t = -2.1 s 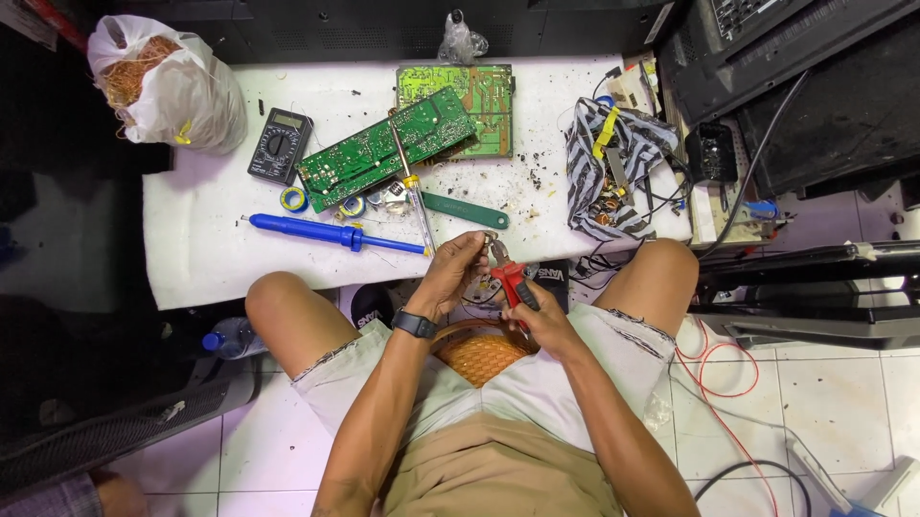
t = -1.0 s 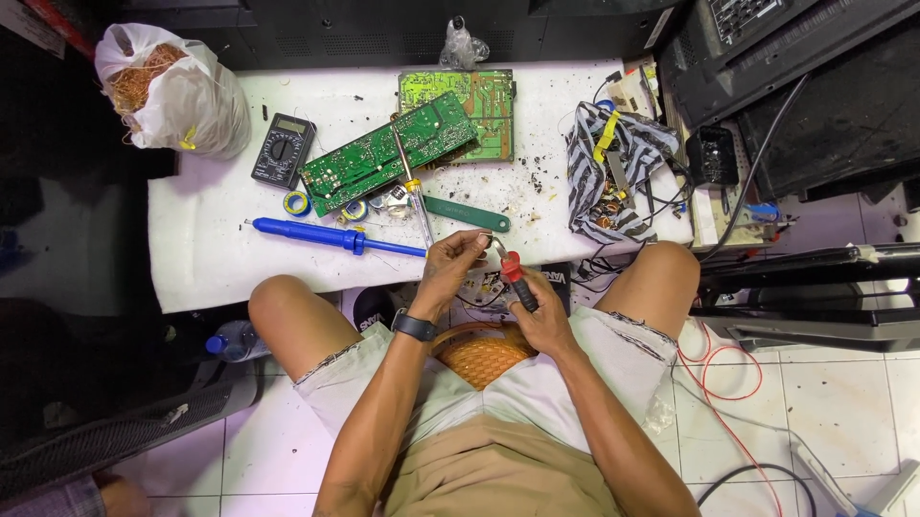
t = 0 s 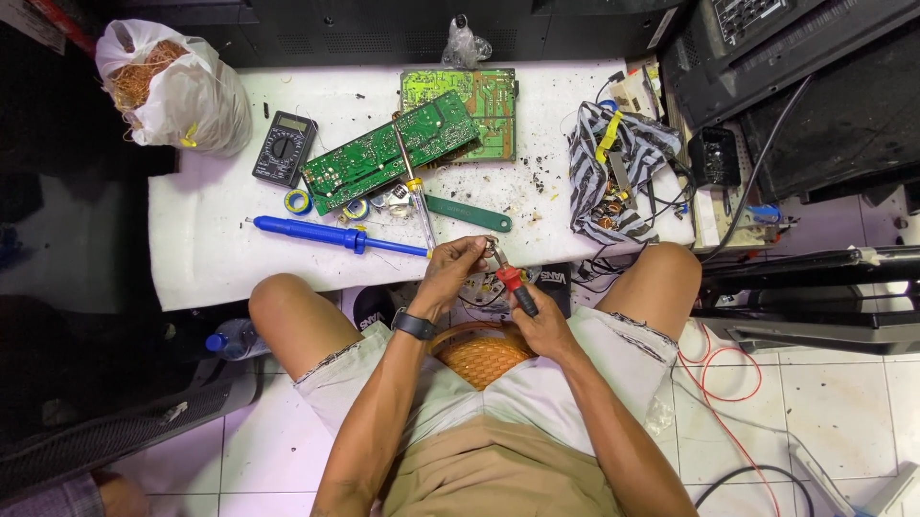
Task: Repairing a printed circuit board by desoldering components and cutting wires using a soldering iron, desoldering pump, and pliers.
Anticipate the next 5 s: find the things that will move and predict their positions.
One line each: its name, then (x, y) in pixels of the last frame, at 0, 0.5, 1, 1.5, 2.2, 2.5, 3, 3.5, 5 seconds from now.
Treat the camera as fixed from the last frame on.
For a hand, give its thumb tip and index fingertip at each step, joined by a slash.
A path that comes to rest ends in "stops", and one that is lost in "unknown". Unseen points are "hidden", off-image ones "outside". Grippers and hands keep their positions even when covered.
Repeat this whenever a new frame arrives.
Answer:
left hand: (484, 240)/(491, 242) (485, 236)/(495, 233) (490, 237)/(493, 226) (501, 239)/(501, 223) (486, 231)/(496, 237) (484, 229)/(500, 237) (488, 235)/(497, 250) (492, 242)/(495, 260) (464, 226)/(493, 230)
right hand: (515, 312)/(510, 308) (516, 305)/(510, 283) (506, 307)/(499, 277) (514, 306)/(505, 284) (518, 303)/(508, 293) (521, 300)/(518, 282) (521, 300)/(519, 266) (520, 302)/(516, 284) (515, 308)/(508, 298)

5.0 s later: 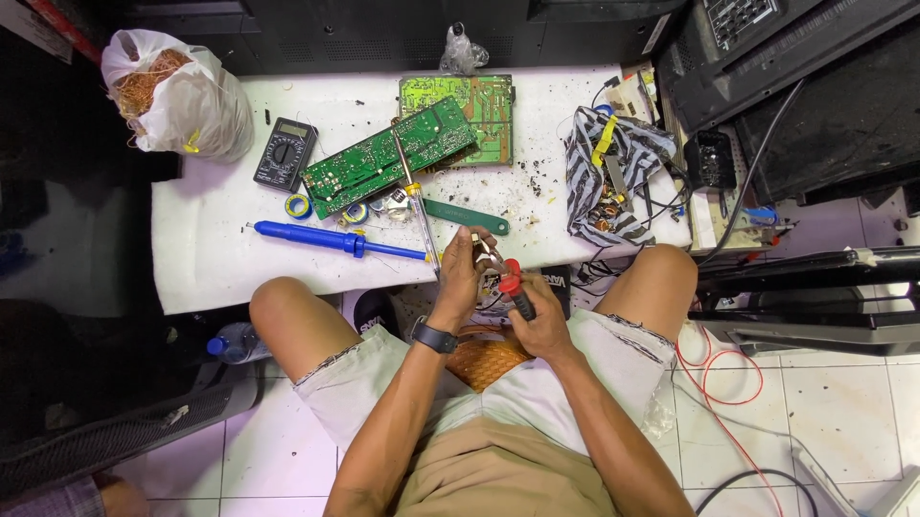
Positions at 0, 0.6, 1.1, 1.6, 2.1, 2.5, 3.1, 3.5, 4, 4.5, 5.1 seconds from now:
red and black cutting pliers: (510, 283) (509, 287) (503, 286) (539, 269) (541, 267) (536, 266) (521, 273) (526, 251) (481, 207) stops
small electronic component: (479, 241) (450, 224) (479, 253) (504, 279) (505, 285) (512, 274) (492, 240) (487, 253) (483, 265) (471, 266) (474, 270)
left hand: (461, 228)/(490, 233) (434, 216)/(458, 216) (464, 231)/(474, 236) (505, 276)/(501, 280) (514, 288)/(506, 282) (510, 274)/(513, 265) (487, 243)/(496, 227) (479, 253)/(489, 245) (478, 269)/(487, 263) (466, 269)/(475, 264) (471, 273)/(479, 267)
right hand: (512, 309)/(506, 300) (515, 303)/(510, 295) (509, 307)/(503, 291) (532, 298)/(526, 265) (531, 296)/(526, 263) (529, 295)/(523, 261) (520, 300)/(513, 275) (525, 282)/(523, 265) (480, 230)/(492, 213) (507, 178)/(512, 159) (527, 193)/(515, 189)

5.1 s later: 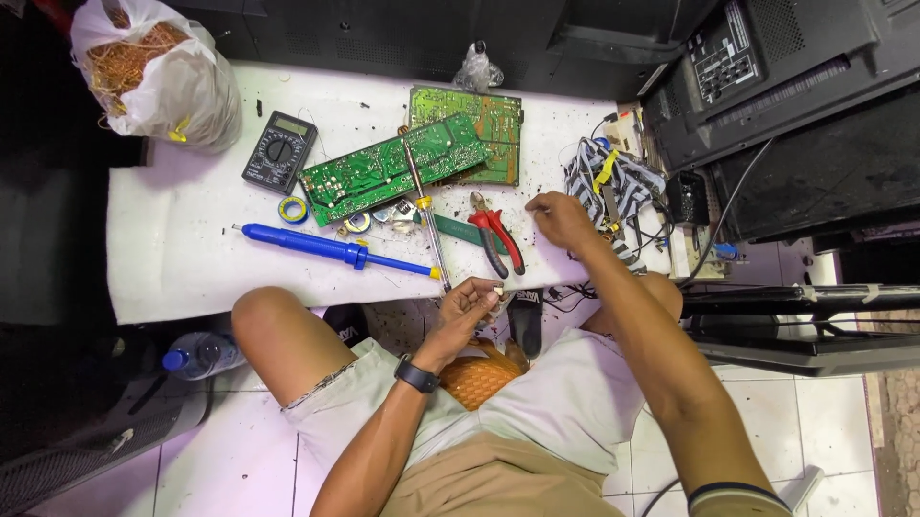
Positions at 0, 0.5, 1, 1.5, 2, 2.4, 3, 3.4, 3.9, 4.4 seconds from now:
red and black cutting pliers: (492, 228) (492, 228) (492, 228) (492, 228) (492, 228) (492, 228) (492, 228) (492, 228) (518, 228) (501, 306)
small electronic component: (497, 292) (504, 294) (486, 293) (475, 278) (480, 281) (476, 283) (471, 279) (475, 281) (462, 277) (467, 276)
left hand: (496, 295)/(500, 288) (500, 297)/(504, 291) (483, 297)/(488, 293) (467, 280)/(474, 271) (474, 287)/(477, 269) (475, 289)/(474, 269) (468, 284)/(476, 266) (465, 285)/(475, 265) (457, 283)/(465, 261) (463, 281)/(469, 259)
right hand: (541, 216)/(529, 211) (534, 224)/(524, 208) (539, 222)/(532, 215) (533, 304)/(532, 296) (516, 303)/(514, 295) (507, 309)/(512, 294) (504, 304)/(506, 298) (494, 269)/(512, 247) (521, 265)/(525, 255) (498, 335)/(499, 327)

